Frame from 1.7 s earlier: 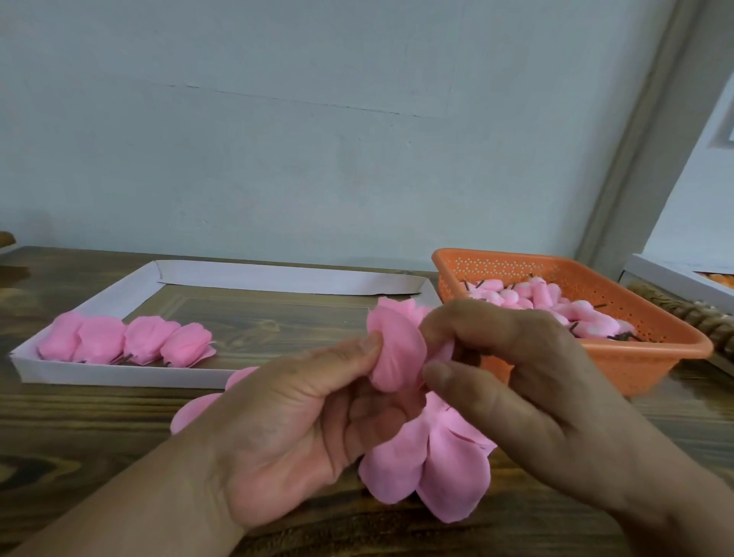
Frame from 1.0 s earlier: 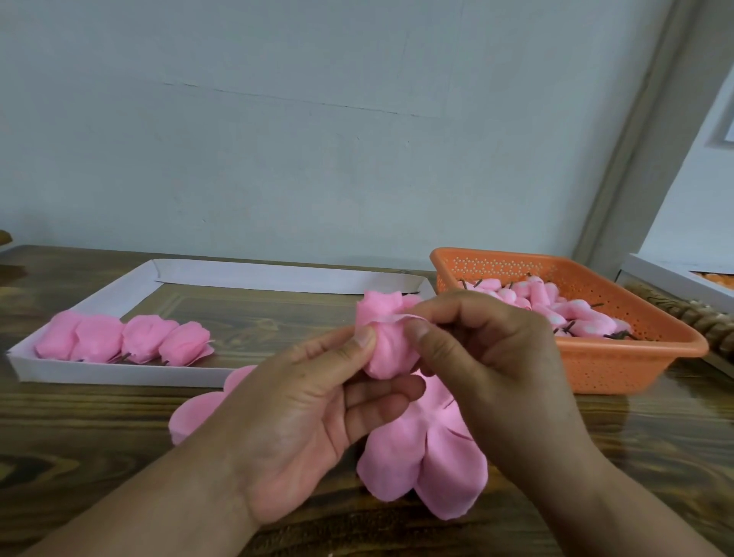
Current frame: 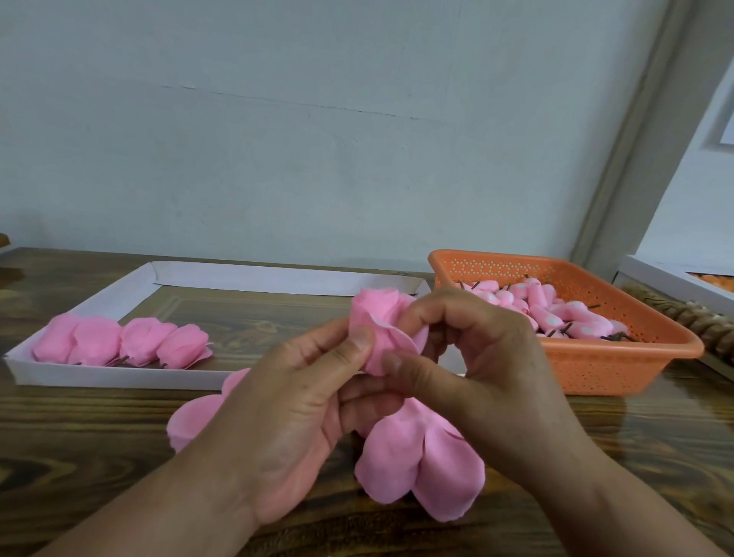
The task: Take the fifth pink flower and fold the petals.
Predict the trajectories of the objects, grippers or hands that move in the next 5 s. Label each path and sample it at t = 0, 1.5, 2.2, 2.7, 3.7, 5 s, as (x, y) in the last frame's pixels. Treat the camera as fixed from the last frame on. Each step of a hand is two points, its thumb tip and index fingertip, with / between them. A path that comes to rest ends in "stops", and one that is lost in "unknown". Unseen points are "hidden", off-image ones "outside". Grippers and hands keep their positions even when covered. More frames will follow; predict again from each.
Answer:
folded pink flower: (384, 328) (371, 334) (372, 336) (355, 338) (329, 356) (341, 349)
left hand: (376, 335)/(415, 335) (366, 344)/(387, 323) (374, 352)/(394, 320) (367, 340)/(388, 321) (367, 317)/(398, 334) (372, 304)/(368, 362)
right hand: (368, 364)/(389, 357) (381, 326)/(379, 335) (388, 329)/(389, 332) (346, 368)/(346, 350) (335, 374)/(353, 356) (330, 391)/(340, 403)

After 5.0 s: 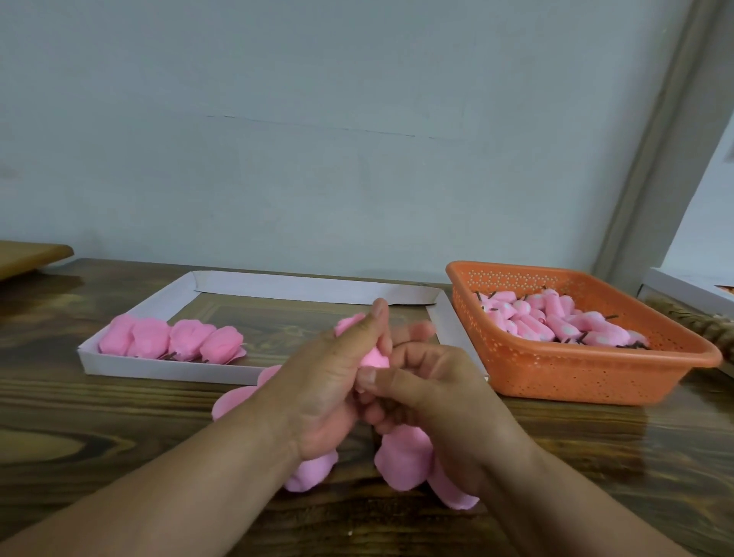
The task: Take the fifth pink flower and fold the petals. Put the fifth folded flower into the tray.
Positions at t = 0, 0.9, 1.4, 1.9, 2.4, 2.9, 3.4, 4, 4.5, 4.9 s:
folded pink flower: (362, 343) (237, 349) (244, 357) (243, 359) (239, 361) (244, 357) (243, 346) (244, 354) (247, 354) (243, 340)
left hand: (390, 304)/(386, 355) (260, 305)/(258, 324) (272, 319)/(258, 344) (269, 323)/(249, 349) (263, 330)/(242, 356) (274, 325)/(246, 330) (249, 310)/(208, 368) (271, 331)/(255, 343) (269, 328)/(251, 345) (315, 324)/(310, 305)
right hand: (352, 380)/(361, 390) (429, 343)/(437, 317) (431, 345)/(436, 320) (431, 345)/(438, 323) (429, 347)/(434, 326) (431, 345)/(435, 327) (431, 345)/(435, 329) (428, 345)/(433, 332) (485, 286)/(489, 282) (583, 347)/(592, 337)

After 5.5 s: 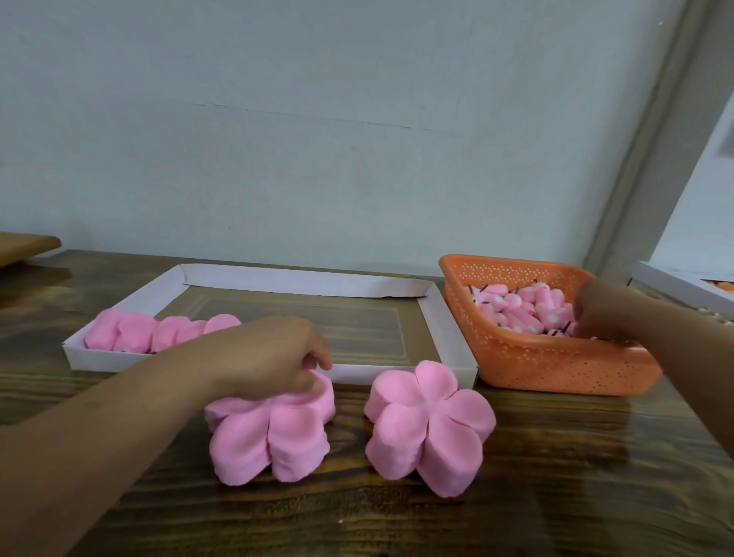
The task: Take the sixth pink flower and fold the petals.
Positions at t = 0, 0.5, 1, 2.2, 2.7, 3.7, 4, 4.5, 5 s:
pink five-petal sheet: (270, 405) (270, 405) (270, 405) (289, 399) (279, 407) (338, 328) (354, 324) (399, 316) (393, 318)
pink bud with stem: hidden hidden hidden hidden hidden hidden (561, 292) (447, 255) (425, 291)
left hand: (324, 372)/(341, 358) (320, 372)/(333, 371) (313, 374)/(310, 380) (312, 360)/(313, 356) (311, 366)/(310, 383) (333, 328)/(326, 330) (333, 311)/(348, 315) (368, 292)/(406, 300) (357, 288)/(405, 300)
right hand: (575, 333)/(586, 331) (571, 331)/(590, 330) (569, 331)/(586, 328) (566, 332)/(585, 327) (567, 334)/(586, 323) (573, 334)/(589, 326) (573, 298)/(577, 304) (434, 275)/(433, 263) (416, 306)/(419, 298)

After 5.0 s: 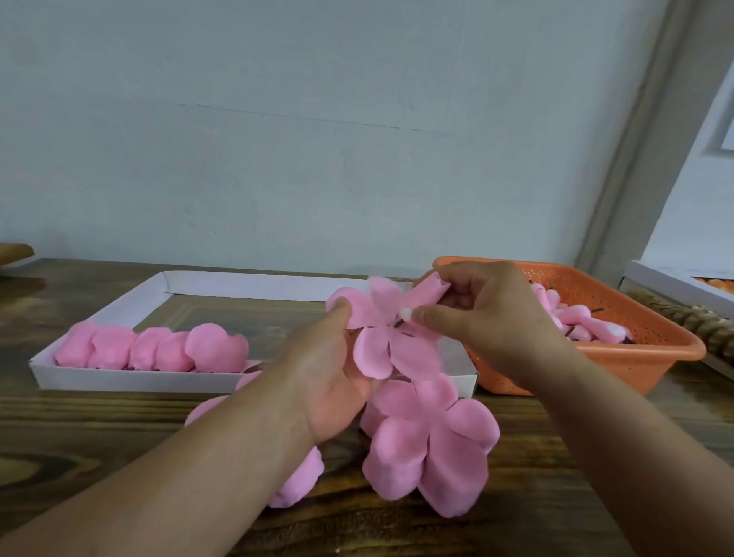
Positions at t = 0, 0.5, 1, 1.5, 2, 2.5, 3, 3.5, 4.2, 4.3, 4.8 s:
pink five-petal sheet: (389, 326) (379, 342) (386, 339) (383, 343) (382, 340) (387, 343) (378, 346) (382, 351) (392, 366) (395, 363) (396, 354)
pink bud with stem: (422, 296) (400, 322) (406, 321) (402, 325) (398, 331) (396, 334) (389, 340) (392, 338) (405, 337) (406, 335) (404, 328)
left hand: (350, 294)/(401, 306) (379, 333)/(387, 320) (386, 316)/(406, 319) (382, 336)/(391, 330) (378, 321)/(397, 327) (383, 327)/(408, 326) (379, 321)/(389, 334) (378, 322)/(396, 335) (386, 339)/(402, 350) (402, 354)/(410, 350) (403, 354)/(412, 335)
right hand: (413, 312)/(415, 304) (396, 339)/(390, 332) (399, 336)/(403, 337) (394, 345)/(389, 340) (397, 346)/(384, 330) (394, 349)/(379, 330) (391, 353)/(370, 346) (391, 349)/(396, 343) (405, 350)/(394, 299) (408, 351)/(394, 319) (399, 344)/(397, 328)

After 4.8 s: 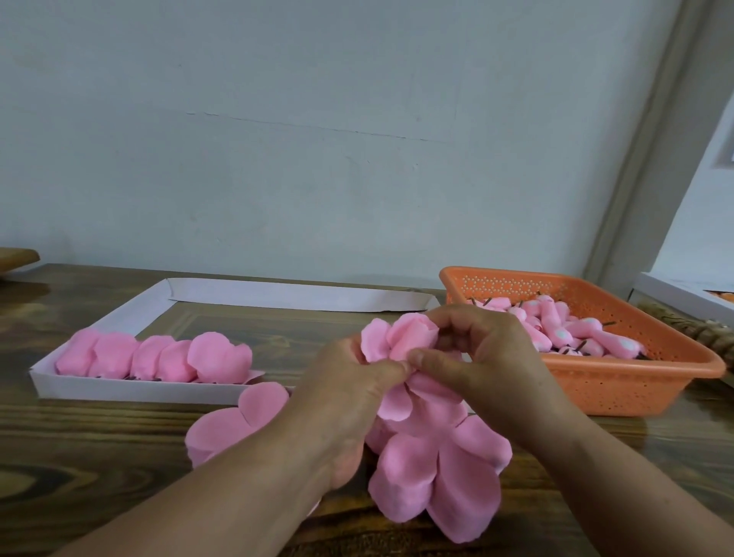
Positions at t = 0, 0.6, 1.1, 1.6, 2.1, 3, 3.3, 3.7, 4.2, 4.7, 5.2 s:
pink five-petal sheet: (405, 369) (401, 365) (403, 365) (405, 370) (410, 384) (411, 375) (410, 377) (398, 382) (405, 385) (404, 391) (408, 396)
pink bud with stem: (413, 341) (412, 339) (414, 336) (415, 346) (423, 359) (415, 347) (414, 349) (400, 364) (401, 360) (401, 365) (406, 369)
left hand: (412, 367)/(421, 348) (404, 367)/(407, 337) (414, 361)/(417, 345) (411, 373)/(414, 357) (420, 380)/(423, 365) (415, 369)/(425, 362) (409, 379)/(425, 374) (379, 352)/(399, 357) (406, 356)/(420, 365) (395, 374)/(425, 385) (409, 356)/(423, 386)
right hand: (408, 358)/(406, 341) (402, 357)/(405, 346) (407, 351)/(414, 335) (406, 366)/(395, 339) (408, 374)/(414, 356) (418, 368)/(411, 347) (411, 368)/(409, 340) (397, 386)/(393, 354) (406, 377)/(406, 357) (402, 388)/(410, 360) (402, 381)/(395, 370)

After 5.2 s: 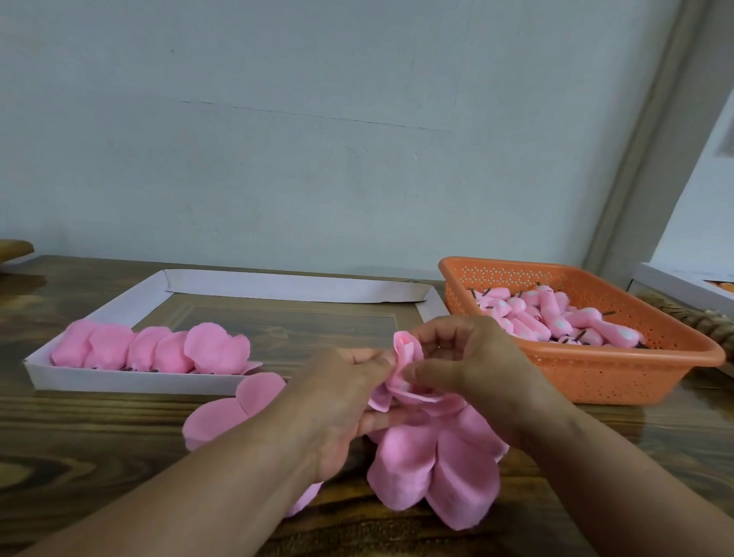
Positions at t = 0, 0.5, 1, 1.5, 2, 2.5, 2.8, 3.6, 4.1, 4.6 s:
pink five-petal sheet: (407, 385) (413, 386) (408, 372) (406, 373) (400, 377) (406, 391) (414, 392) (414, 406) (411, 379) (421, 376)
pink bud with stem: (405, 358) (412, 359) (411, 342) (401, 346) (398, 359) (404, 367) (413, 358) (412, 373) (422, 351) (429, 349)
left hand: (409, 345)/(422, 375) (409, 353)/(427, 374) (402, 382)/(416, 363) (417, 366)/(427, 362) (384, 345)/(410, 358) (396, 322)/(432, 369) (422, 375)/(426, 390) (431, 386)/(434, 400) (386, 350)/(404, 349) (398, 377)/(433, 362)
right hand: (401, 370)/(394, 360) (410, 364)/(405, 349) (421, 339)/(417, 335) (408, 348)/(406, 348) (405, 353)/(401, 348) (405, 361)/(408, 358) (416, 348)/(419, 342) (398, 359)/(403, 362) (426, 331)/(428, 337) (433, 327)/(432, 336)

